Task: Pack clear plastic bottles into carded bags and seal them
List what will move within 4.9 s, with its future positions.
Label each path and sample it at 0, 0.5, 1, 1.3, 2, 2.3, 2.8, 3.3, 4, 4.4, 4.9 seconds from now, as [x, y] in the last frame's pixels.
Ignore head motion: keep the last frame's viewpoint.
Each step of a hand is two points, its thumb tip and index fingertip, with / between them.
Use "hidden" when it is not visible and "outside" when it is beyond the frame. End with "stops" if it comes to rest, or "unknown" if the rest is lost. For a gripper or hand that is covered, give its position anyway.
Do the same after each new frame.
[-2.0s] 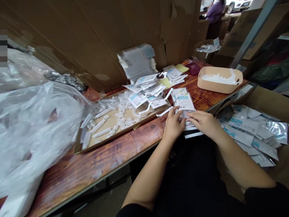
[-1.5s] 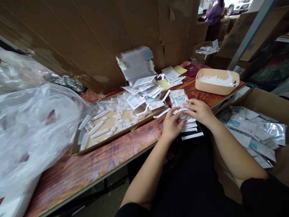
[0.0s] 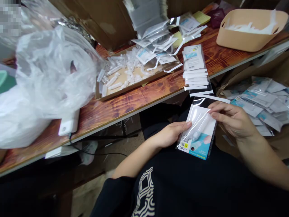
clear bag with blue and white card: [197, 131] [203, 132] [199, 133] [195, 126] [176, 78] [172, 91] [174, 90] [177, 89] [175, 82] [175, 85] [173, 84]
white adhesive backing strip: [212, 98] [217, 96] [214, 95] [205, 91] [183, 99] [176, 113] [176, 113] hidden hidden hidden hidden
left hand: [194, 123]/[196, 132] [197, 125]/[189, 138] [190, 125]/[184, 138] [187, 125]/[179, 134] [151, 87]/[153, 81] [163, 103]/[165, 108] [176, 106]/[174, 110] [179, 104]/[178, 108] [172, 94]/[168, 101] [170, 103]/[164, 99] [169, 100]/[172, 98]
right hand: [211, 115]/[210, 114] [209, 114]/[205, 113] [202, 117]/[195, 117] [198, 119]/[197, 119] [180, 88]/[177, 93] [179, 100]/[175, 104] [178, 111]/[179, 111] [181, 110]/[182, 112] [240, 6]/[251, 13] [221, 57]/[221, 59] [187, 95]/[180, 91]

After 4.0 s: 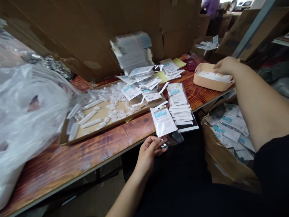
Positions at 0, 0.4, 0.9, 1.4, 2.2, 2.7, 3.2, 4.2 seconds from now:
clear bag with blue and white card: [163, 122] [164, 123] [162, 122] [160, 128] [155, 129] [156, 128] [195, 129] [268, 144]
left hand: [162, 137]/[157, 141] [160, 144]/[153, 139] [158, 140]/[161, 139] [158, 147]/[157, 147] [155, 147]/[151, 150] [156, 144]/[145, 150] [185, 140]/[180, 131] [259, 143]/[261, 132]
right hand: [208, 64]/[217, 68] [202, 98]/[203, 100] [177, 133]/[169, 132] [172, 140]/[171, 141] [167, 139]/[170, 140] [164, 143]/[160, 139] [196, 138]/[195, 128] [270, 179]/[281, 155]

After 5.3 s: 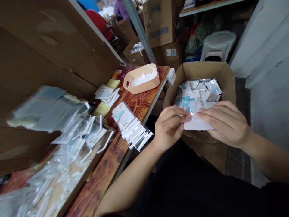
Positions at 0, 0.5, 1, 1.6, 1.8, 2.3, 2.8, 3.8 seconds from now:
clear bag with blue and white card: [75, 121] [75, 121] [82, 118] [114, 130] [141, 158] [167, 189] [158, 171] [129, 150]
white adhesive backing strip: hidden hidden hidden outside [55, 157] [124, 170] [114, 163] [128, 186]
left hand: [187, 119]/[193, 117] [87, 145]/[92, 151] [67, 134]/[63, 130] [9, 157]/[18, 159] [62, 181]/[74, 174] [134, 197]/[135, 193] [121, 186]/[121, 181] [111, 195]/[122, 193]
right hand: [203, 120]/[193, 119] [155, 123]/[144, 117] [80, 107]/[82, 109] outside [70, 179]/[96, 155] [135, 193]/[140, 187] [124, 177]/[125, 170] [130, 170]/[125, 179]

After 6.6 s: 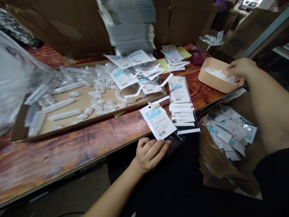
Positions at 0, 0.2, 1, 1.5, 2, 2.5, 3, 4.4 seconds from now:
clear bag with blue and white card: [158, 121] [159, 121] [164, 133] [164, 132] [166, 131] [166, 130] [166, 129] [160, 129]
left hand: [164, 142]/[168, 144] [162, 144]/[167, 144] [157, 160]/[159, 157] [155, 161]/[161, 161] [159, 158]/[154, 158] [164, 159]/[161, 153] [162, 152]/[159, 153] [159, 146]/[149, 156]
right hand: [225, 64]/[232, 71] [234, 62]/[238, 64] [177, 152]/[171, 152] [178, 149]/[179, 149] [178, 146]/[182, 144] [177, 144]/[182, 143] [177, 145]/[181, 144] [168, 142]/[163, 140]

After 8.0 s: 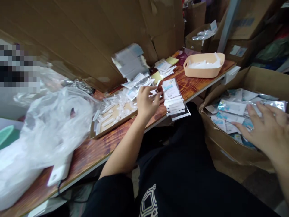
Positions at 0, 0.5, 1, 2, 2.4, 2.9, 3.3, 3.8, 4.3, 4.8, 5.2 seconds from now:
clear bag with blue and white card: [140, 78] [138, 76] [128, 88] [155, 152] [152, 144] [146, 119] [150, 120] [151, 119] [153, 116] stops
white adhesive backing strip: hidden hidden [119, 76] [150, 131] [149, 125] [150, 134] [159, 138] hidden hidden hidden hidden
left hand: [161, 92]/[158, 88] [135, 86]/[135, 84] [118, 81]/[112, 85] [145, 140]/[146, 140] [143, 137]/[140, 134] [133, 132]/[133, 129] [152, 137]/[153, 141] [156, 136]/[158, 140] [150, 132]/[152, 135] [149, 130]/[151, 133] [152, 131]/[153, 131]

